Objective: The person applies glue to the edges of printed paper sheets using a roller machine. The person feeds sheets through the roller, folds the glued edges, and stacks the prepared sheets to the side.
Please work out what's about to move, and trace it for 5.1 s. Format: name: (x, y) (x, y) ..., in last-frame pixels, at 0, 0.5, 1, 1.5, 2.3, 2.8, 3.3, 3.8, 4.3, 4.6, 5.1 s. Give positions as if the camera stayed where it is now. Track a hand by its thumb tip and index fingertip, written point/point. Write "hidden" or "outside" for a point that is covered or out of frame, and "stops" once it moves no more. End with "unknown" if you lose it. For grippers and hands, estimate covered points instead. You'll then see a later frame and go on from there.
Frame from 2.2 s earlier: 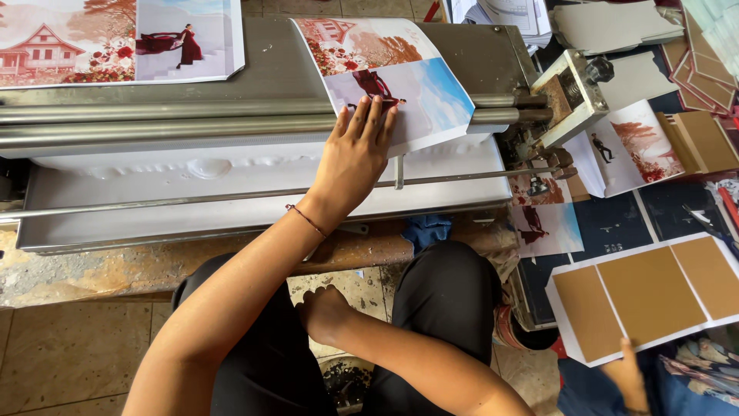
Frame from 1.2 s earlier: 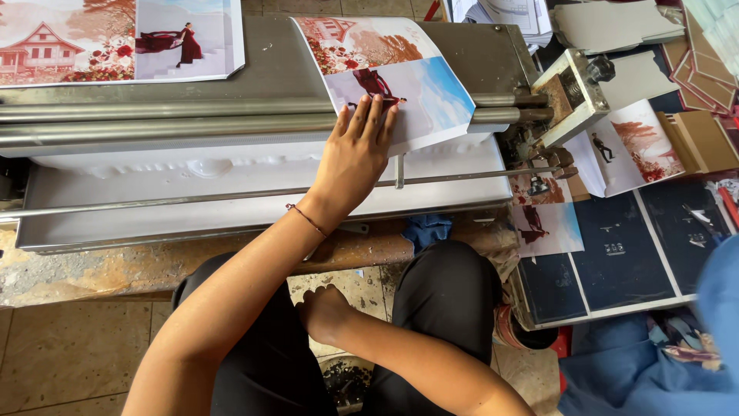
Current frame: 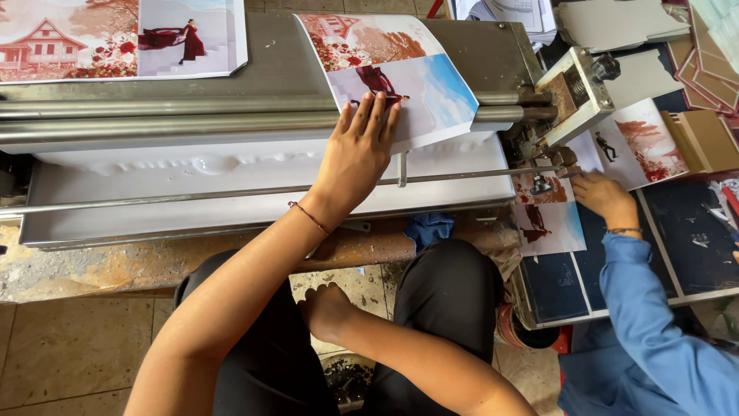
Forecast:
printed paper sheet with red house and couple photos: (383, 65) (384, 65) (384, 64) (384, 64) (388, 66) (392, 68) (382, 37) (387, 26) (378, 34) (376, 38) (373, 40)
left hand: (385, 146)/(399, 111) (385, 145)/(398, 112) (384, 144)/(399, 110) (385, 145)/(398, 110) (385, 152)/(403, 114) (388, 159)/(406, 118) (392, 81)/(390, 85) (412, 59)/(377, 66) (388, 63)/(371, 30) (391, 68)/(375, 36) (412, 75)/(379, 86)
right hand: (316, 317)/(316, 325) (316, 317)/(315, 325) (318, 317)/(316, 325) (316, 318)/(315, 324) (303, 317)/(313, 320) (304, 317)/(313, 320) (319, 315)/(310, 315) (335, 313)/(325, 315) (335, 314)/(322, 311) stops

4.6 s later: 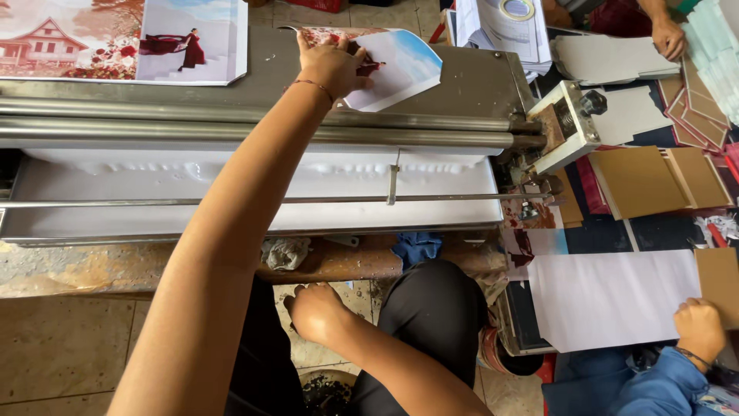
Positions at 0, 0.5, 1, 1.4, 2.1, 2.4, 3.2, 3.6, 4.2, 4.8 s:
printed paper sheet with red house and couple photos: (374, 58) (370, 59) (375, 75) (368, 90) (365, 104) (359, 119) (340, 189) (339, 206) (519, 100) (536, 58)
left hand: (387, 88)/(373, 55) (406, 96)/(375, 103) (398, 99)/(374, 66) (309, 78)/(301, 63) (264, 60)/(275, 61) (245, 65)/(260, 68) (228, 65)/(246, 70) (226, 64)/(243, 68) (223, 58)/(241, 62) (268, 74)/(304, 76)
right hand: (320, 325)/(303, 323) (315, 325)/(299, 319) (328, 285)/(320, 272) (413, 217)/(425, 200) (440, 234)/(427, 237) (440, 250)/(434, 255) (485, 253)/(484, 255) (578, 196)/(588, 190) (711, 231)/(706, 239) (587, 327)/(580, 328)

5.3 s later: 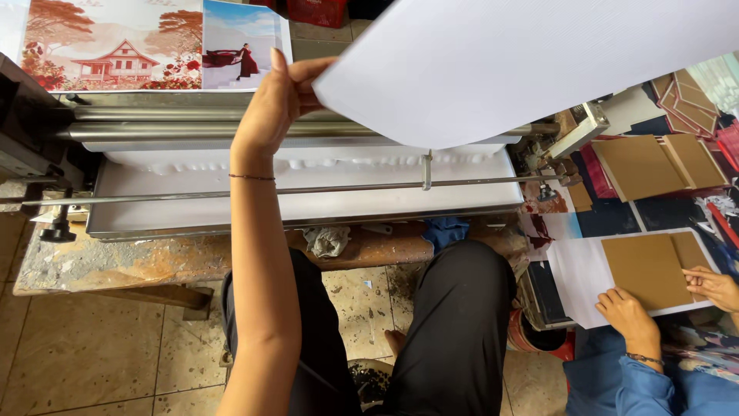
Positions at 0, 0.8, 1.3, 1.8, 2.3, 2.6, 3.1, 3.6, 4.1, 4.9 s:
printed paper sheet with red house and couple photos: (531, 55) (502, 21) (481, 71) (642, 77) (726, 80) (647, 139) stops
left hand: (278, 53)/(346, 63) (409, 102)/(390, 57) (525, 194)/(530, 119) (468, 128)/(498, 116) (425, 88)/(452, 86) (422, 91)/(440, 82) (325, 54)/(329, 71) (269, 34)/(302, 99) (305, 101)/(265, 74) (296, 87)/(273, 84)
right hand: (604, 301)/(597, 304) (581, 293)/(578, 291) (548, 147)/(567, 88) unknown

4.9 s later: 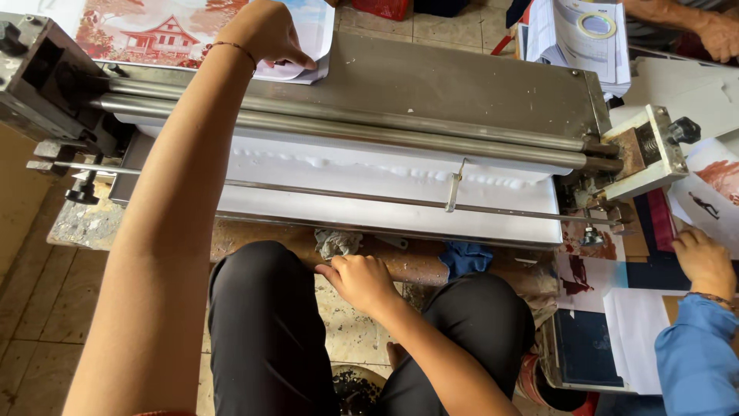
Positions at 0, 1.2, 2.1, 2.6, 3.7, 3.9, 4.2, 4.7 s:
left hand: (326, 81)/(302, 74) (286, 59)/(272, 50) (332, 51)/(300, 55) (269, 15)/(253, 35) (261, 8)/(263, 28) (262, 10)/(266, 27) (261, 11)/(266, 28) (259, 4)/(257, 32)
right hand: (320, 275)/(345, 284) (350, 54)/(344, 61) outside/(296, 30) (269, 7)/(271, 16) outside/(273, 14) outside/(274, 12) (256, 2)/(268, 11) (254, 2)/(267, 6)

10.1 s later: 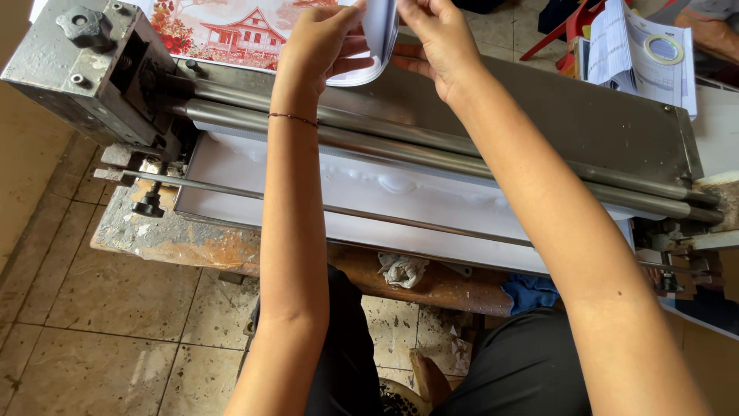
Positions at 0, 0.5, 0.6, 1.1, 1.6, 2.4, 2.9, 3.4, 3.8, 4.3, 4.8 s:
printed paper sheet with red house and couple photos: (245, 30) (249, 21) (251, 22) (294, 17) (333, 38) (342, 37) (345, 37) (333, 35) stops
left hand: (368, 2)/(362, 26) (413, 44)/(397, 29) (424, 62)/(401, 61) (425, 82)/(415, 79) (407, 80)/(404, 80) (410, 74)/(399, 68) (395, 60)/(402, 42) (397, 72)/(399, 71) (391, 69)/(389, 62) (403, 53)/(378, 58) (399, 66)/(393, 59)
right hand: outside/(396, 10) (478, 62)/(463, 78) (483, 189)/(472, 212) (375, 358)/(396, 356) (418, 350)/(410, 364) (391, 357)/(395, 362) (378, 361)/(384, 360) (380, 347)/(385, 356) (375, 341)/(388, 362) (386, 354)/(387, 363) (393, 348)/(399, 365)

